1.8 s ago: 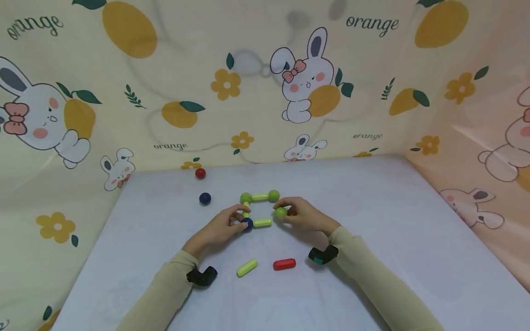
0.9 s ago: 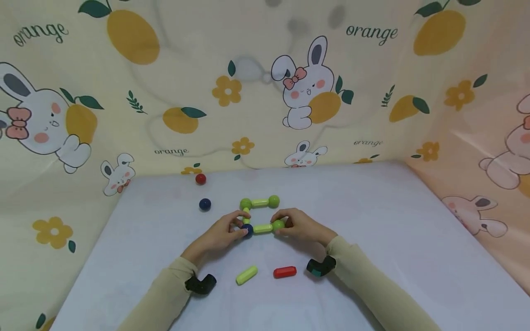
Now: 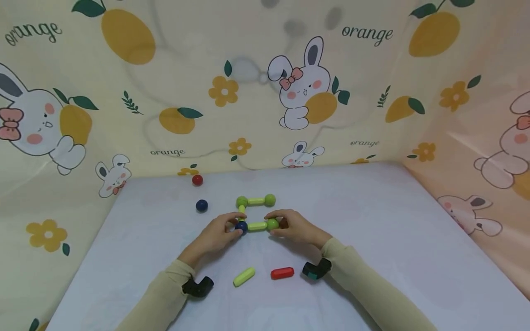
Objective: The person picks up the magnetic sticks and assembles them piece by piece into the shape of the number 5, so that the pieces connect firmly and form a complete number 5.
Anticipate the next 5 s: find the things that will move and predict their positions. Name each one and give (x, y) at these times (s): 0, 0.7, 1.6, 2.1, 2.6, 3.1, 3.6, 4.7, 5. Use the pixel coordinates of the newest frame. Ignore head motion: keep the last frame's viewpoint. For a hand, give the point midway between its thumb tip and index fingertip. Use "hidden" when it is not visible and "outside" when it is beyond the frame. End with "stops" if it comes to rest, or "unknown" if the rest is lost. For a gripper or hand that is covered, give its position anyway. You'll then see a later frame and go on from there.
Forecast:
red magnetic stick: (282, 273) (282, 273) (282, 273) (282, 273) (282, 273) (282, 273) (281, 265) (279, 240) (277, 240)
right hand: (272, 226) (272, 224) (279, 213) (281, 239) (286, 264) (287, 274) (286, 266) (282, 237) (281, 235)

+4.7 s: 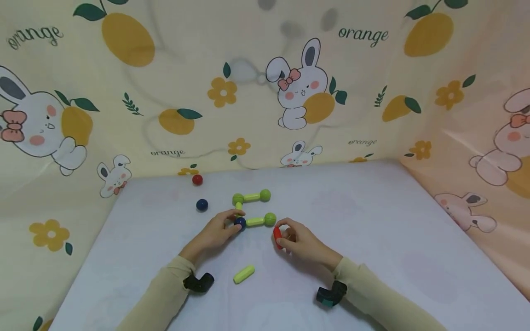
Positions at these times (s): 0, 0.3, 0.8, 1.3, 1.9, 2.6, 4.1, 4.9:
left hand: (248, 220) (248, 220) (249, 220) (249, 219) (249, 219) (249, 219) (244, 220) (229, 208)
right hand: (281, 235) (280, 233) (279, 233) (277, 231) (278, 229) (280, 221) (271, 219) (271, 218)

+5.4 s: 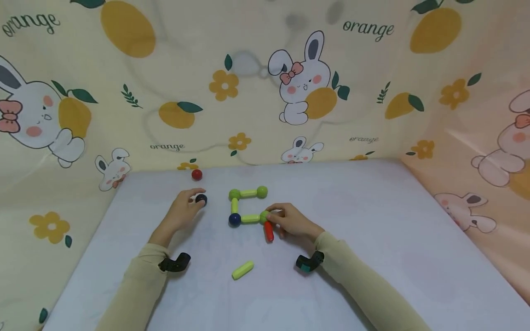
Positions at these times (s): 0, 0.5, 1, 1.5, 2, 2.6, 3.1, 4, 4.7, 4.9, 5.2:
dark blue magnetic ball: (201, 200) (202, 204) (203, 205) (217, 202) (246, 221) (263, 242) (267, 248) stops
left hand: (209, 195) (209, 203) (210, 203) (225, 201) (253, 221) (269, 243) (272, 249) (273, 245) (271, 241) (269, 238) (266, 234)

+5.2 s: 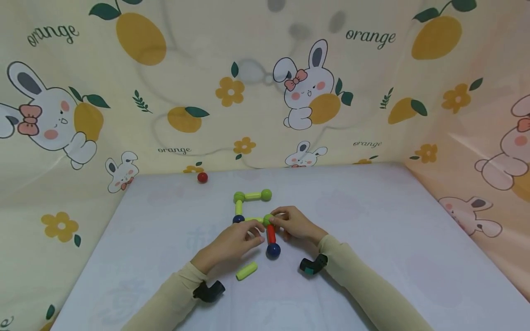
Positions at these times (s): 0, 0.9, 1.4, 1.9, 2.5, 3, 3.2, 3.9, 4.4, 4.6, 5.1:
lime green magnetic stick: (247, 271) (247, 271) (247, 271) (246, 269) (246, 256) (254, 250) stops
left hand: (270, 236) (258, 243) (253, 263) (253, 268) (253, 257) (260, 250) (262, 250) (261, 251) (260, 247) (259, 245) (255, 236)
right hand: (274, 218) (278, 214) (276, 233) (277, 247) stops

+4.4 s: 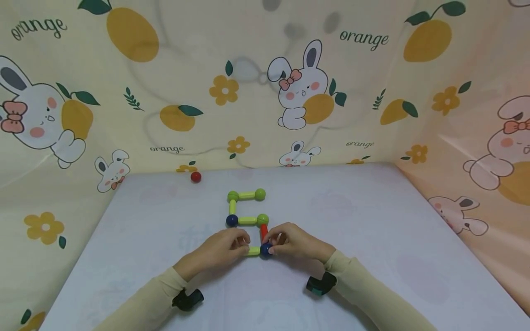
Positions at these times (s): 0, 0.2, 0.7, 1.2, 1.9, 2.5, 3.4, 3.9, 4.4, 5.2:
red magnetic ball: (195, 177) (195, 177) (195, 177) (195, 177) (195, 177) (195, 177) (195, 177) (196, 176) (194, 180) (197, 187)
left hand: (254, 247) (253, 245) (249, 236) (239, 227) (227, 214) (215, 199) (202, 182) (200, 175) (202, 183) (204, 186)

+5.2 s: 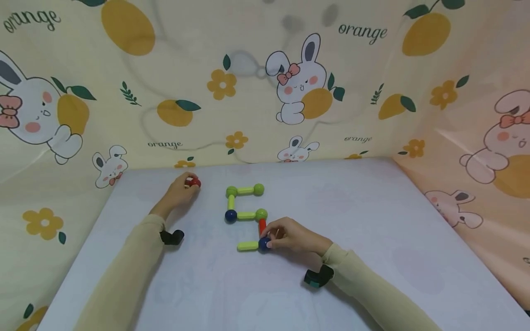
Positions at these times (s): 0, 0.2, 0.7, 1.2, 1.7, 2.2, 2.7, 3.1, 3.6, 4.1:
red magnetic ball: (195, 183) (195, 185) (199, 196) (205, 206) (214, 219) (224, 231) (228, 239) (229, 245) stops
left hand: (203, 182) (202, 183) (206, 195) (212, 206) (222, 218) (232, 231) (236, 239) (237, 244) stops

